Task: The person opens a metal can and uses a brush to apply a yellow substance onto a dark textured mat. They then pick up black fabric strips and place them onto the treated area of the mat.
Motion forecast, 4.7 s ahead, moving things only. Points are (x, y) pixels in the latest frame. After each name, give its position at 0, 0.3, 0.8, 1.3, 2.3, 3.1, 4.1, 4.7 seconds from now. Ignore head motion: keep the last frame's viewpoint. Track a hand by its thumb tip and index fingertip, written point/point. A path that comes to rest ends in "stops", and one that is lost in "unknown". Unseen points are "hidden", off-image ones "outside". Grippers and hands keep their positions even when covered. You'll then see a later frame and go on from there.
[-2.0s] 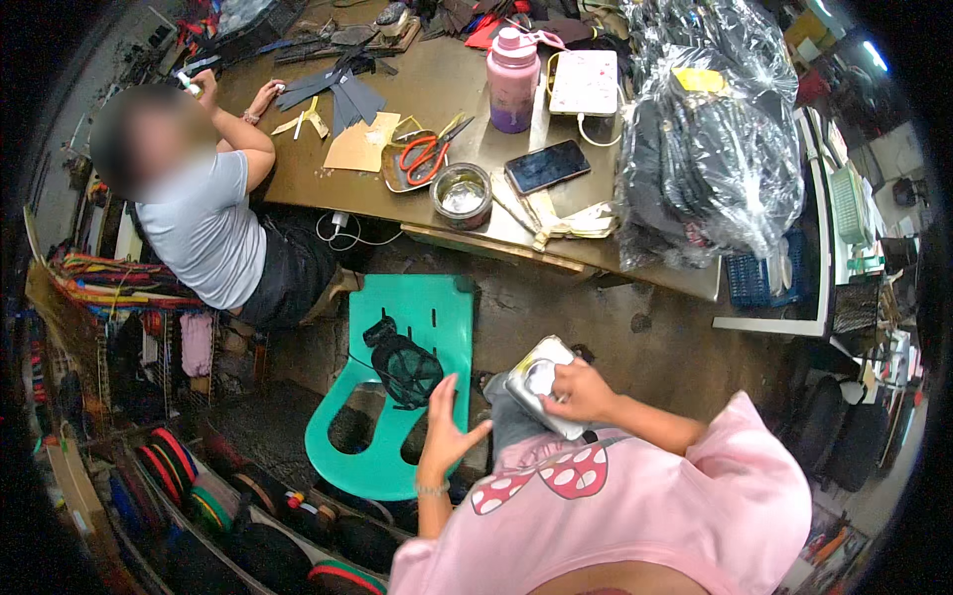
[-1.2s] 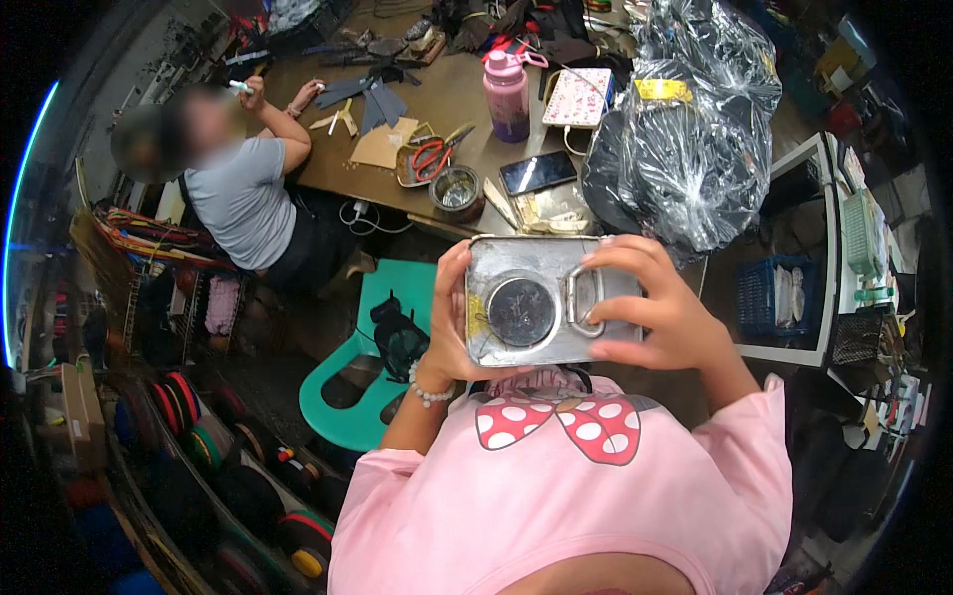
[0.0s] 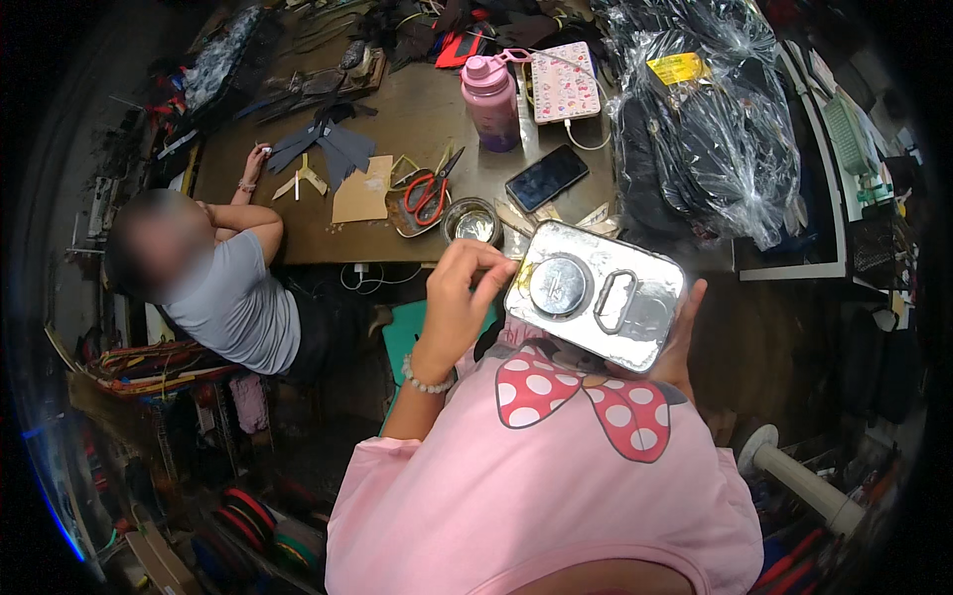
rectangular metal can: (596, 297) (609, 294) (607, 303) (615, 309) (604, 307) (606, 310) (597, 314) (597, 308)
round metal screw cap: (560, 286) (574, 279) (573, 287) (585, 289) (577, 289) (580, 293) (567, 298) (568, 289)
left hand: (506, 268)/(501, 265) (459, 227)/(460, 235) (545, 275)/(550, 264) (555, 275)/(548, 267) (551, 284)/(546, 273) (539, 263)/(541, 265) (531, 311)/(531, 303) (515, 274)/(501, 270)
right hand: (613, 359)/(687, 269) (717, 286)/(648, 262) (652, 353)/(681, 279) (606, 369)/(700, 296) (597, 370)/(688, 306) (600, 363)/(688, 308) (603, 373)/(667, 306) (604, 367)/(664, 301)

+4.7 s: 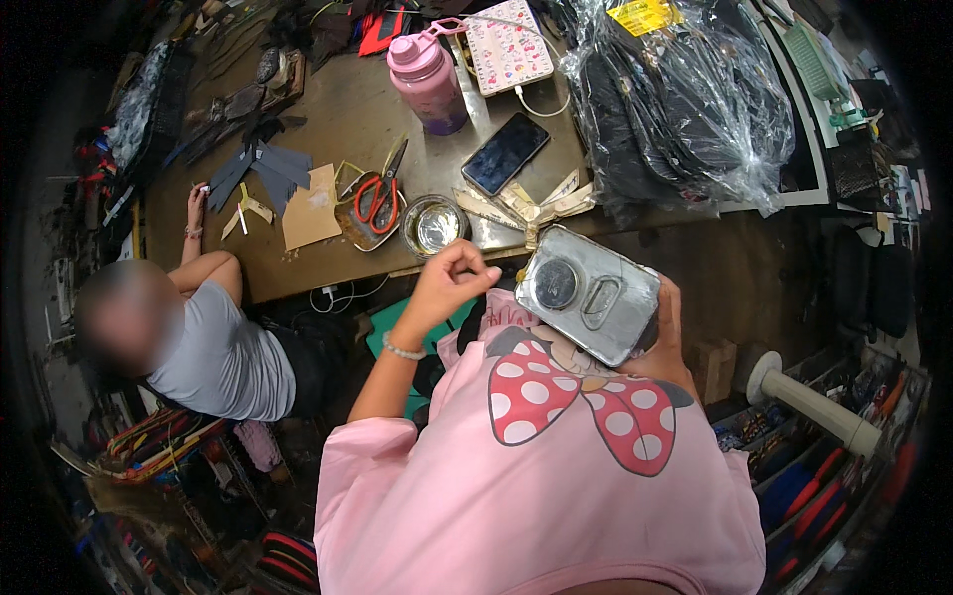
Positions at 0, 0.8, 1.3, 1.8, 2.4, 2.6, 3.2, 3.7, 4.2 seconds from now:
rectangular metal can: (590, 297) (591, 306) (627, 297) (629, 290) (624, 284) (621, 281) (621, 288) (621, 286) (607, 292)
round metal screw cap: (554, 283) (557, 290) (603, 278) (610, 265) (601, 261) (600, 261) (594, 271) (595, 269) (578, 269)
left hand: (493, 276)/(477, 274) (526, 269)/(527, 271) (494, 272)/(492, 273) (446, 282)/(453, 286) (449, 294)/(442, 280) (450, 296)/(442, 277) (598, 291)/(601, 251) (601, 287)/(594, 252) (591, 287)/(563, 260)
right hand: (606, 354)/(664, 285) (605, 363)/(663, 300) (628, 354)/(703, 291) (633, 340)/(699, 276) (628, 337)/(686, 273) (626, 333)/(683, 269) (615, 339)/(674, 271) (618, 336)/(674, 268) (602, 345)/(659, 275)

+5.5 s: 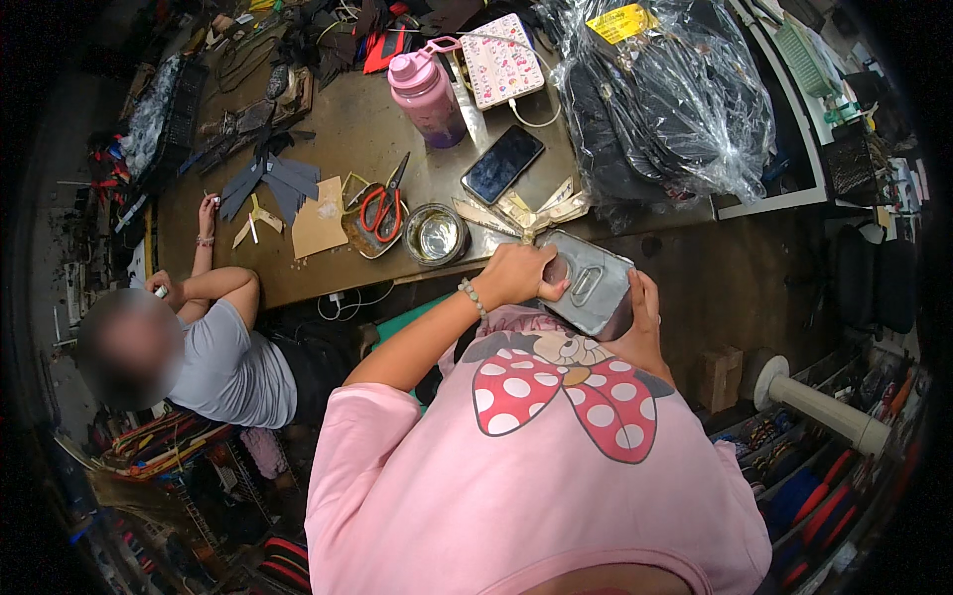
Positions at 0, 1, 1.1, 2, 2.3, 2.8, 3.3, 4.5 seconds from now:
round metal screw cap: (552, 269) hidden hidden (527, 218) stops
small metal inner plug: hidden (562, 263) (564, 263) (577, 265) (574, 263) (567, 263) hidden (447, 250)
left hand: (566, 288)/(542, 262) (546, 232)/(523, 272) (535, 222)/(532, 265) (539, 226)/(516, 202) (530, 226)/(518, 206) (568, 278)/(566, 272) (556, 288)/(552, 283) (422, 256)/(440, 248)
right hand: (588, 338)/(632, 268) (583, 333)/(635, 273) (583, 335)/(638, 276) (590, 339)/(652, 279) (590, 338)/(649, 277) (588, 333)/(639, 271) (586, 334)/(627, 263) (598, 330)/(646, 267)

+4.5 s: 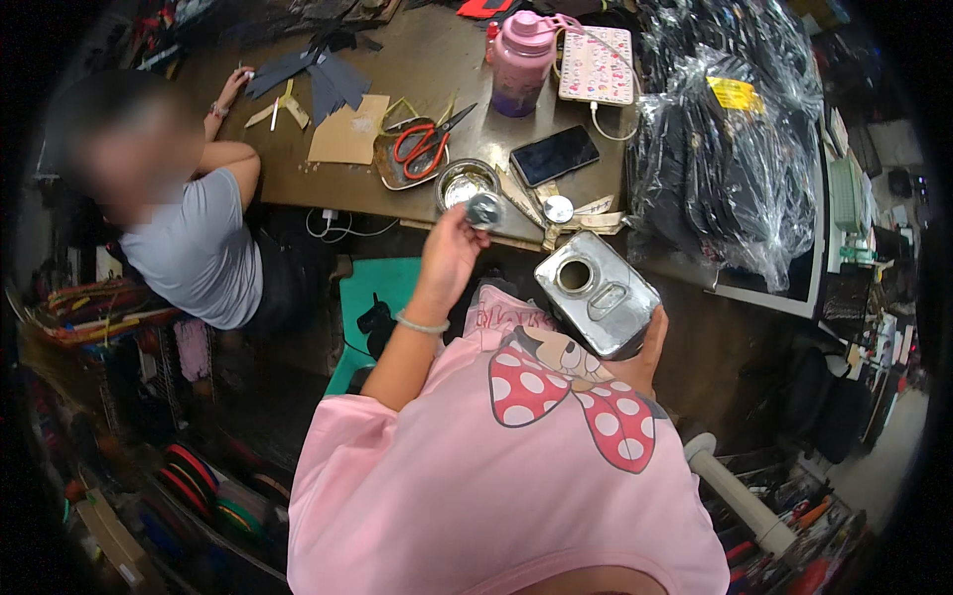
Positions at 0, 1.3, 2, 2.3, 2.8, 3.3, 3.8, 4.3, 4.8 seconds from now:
rectangular metal can: (599, 299) (507, 206) (499, 203) (500, 204) (500, 205) (493, 204) (493, 205) (503, 207) (512, 211)
small metal inner plug: (482, 211) (525, 273) (524, 269) (521, 269) (465, 259) (429, 222) (428, 223) (440, 196) (490, 195)
left hand: (455, 206)/(476, 206) (508, 260)/(524, 257) (505, 260)/(517, 254) (500, 262)/(513, 256) (445, 259)/(452, 253) (411, 230)/(423, 226) (408, 229)/(418, 228) (421, 205)/(430, 202) (472, 197)/(476, 198)
right hand: (588, 344)/(661, 304) (519, 239)/(512, 133) (513, 234)/(501, 131) (513, 237)/(503, 132) (513, 238)/(507, 136) (508, 235)/(499, 134) (512, 235)/(502, 136) (517, 243)/(514, 143) (526, 247)/(530, 149)

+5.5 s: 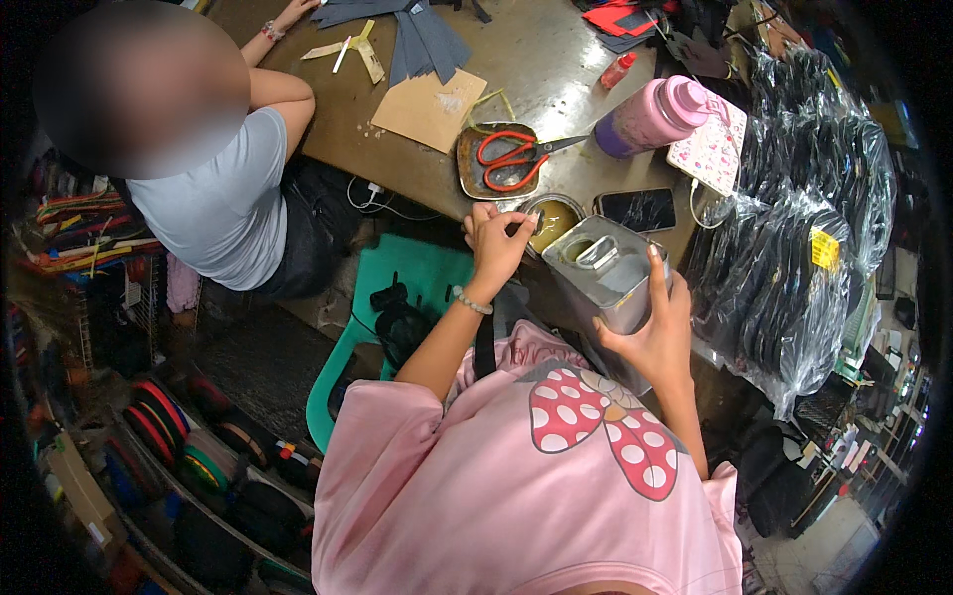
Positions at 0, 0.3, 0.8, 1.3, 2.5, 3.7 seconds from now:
rectangular metal can: (608, 286) (638, 305) (659, 359) (650, 345) (609, 285) (636, 309)
small metal inner plug: (533, 219) (524, 217) (507, 205) (536, 238) (533, 257) (545, 239)
left hand: (536, 224)/(525, 222) (525, 224)/(515, 219) (487, 204)/(493, 202) (513, 236)/(521, 234) (514, 263)/(523, 262) (544, 240)/(532, 238)
right hand: (605, 326)/(653, 246) (627, 354)/(706, 296) (633, 403)/(711, 369) (629, 393)/(700, 344) (611, 329)/(623, 228) (625, 358)/(688, 294)

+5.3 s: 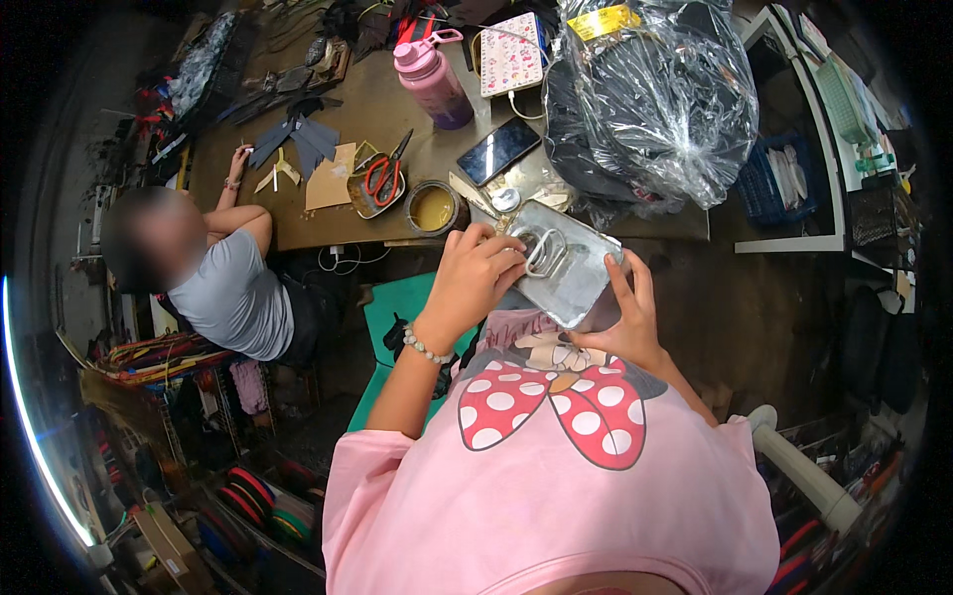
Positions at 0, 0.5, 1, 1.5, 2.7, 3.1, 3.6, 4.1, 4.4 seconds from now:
rectangular metal can: (569, 269) (563, 270) (567, 277) (598, 274) (598, 289) (596, 287) (590, 281) (589, 267) (591, 262)
round metal screw cap: (505, 198) (505, 198) (505, 198) (505, 196) (566, 263) (560, 261) (556, 251) (554, 238) (548, 234)
small metal inner plug: (526, 245) (523, 247) (527, 249) (570, 255) hidden hidden hidden hidden hidden
left hand: (522, 273)/(523, 259) (511, 279)/(528, 253) (532, 282)/(534, 257) (513, 204)/(512, 187) (567, 292)/(573, 248) (559, 293)/(564, 253) (544, 281)/(550, 226) (585, 338)/(565, 233) (564, 334)/(549, 215)
right hand: (574, 332)/(605, 255) (571, 332)/(601, 259) (569, 337)/(598, 272) (604, 339)/(647, 261) (597, 346)/(636, 277) (592, 346)/(631, 275) (589, 343)/(628, 264) (593, 329)/(638, 252) (595, 333)/(652, 247)

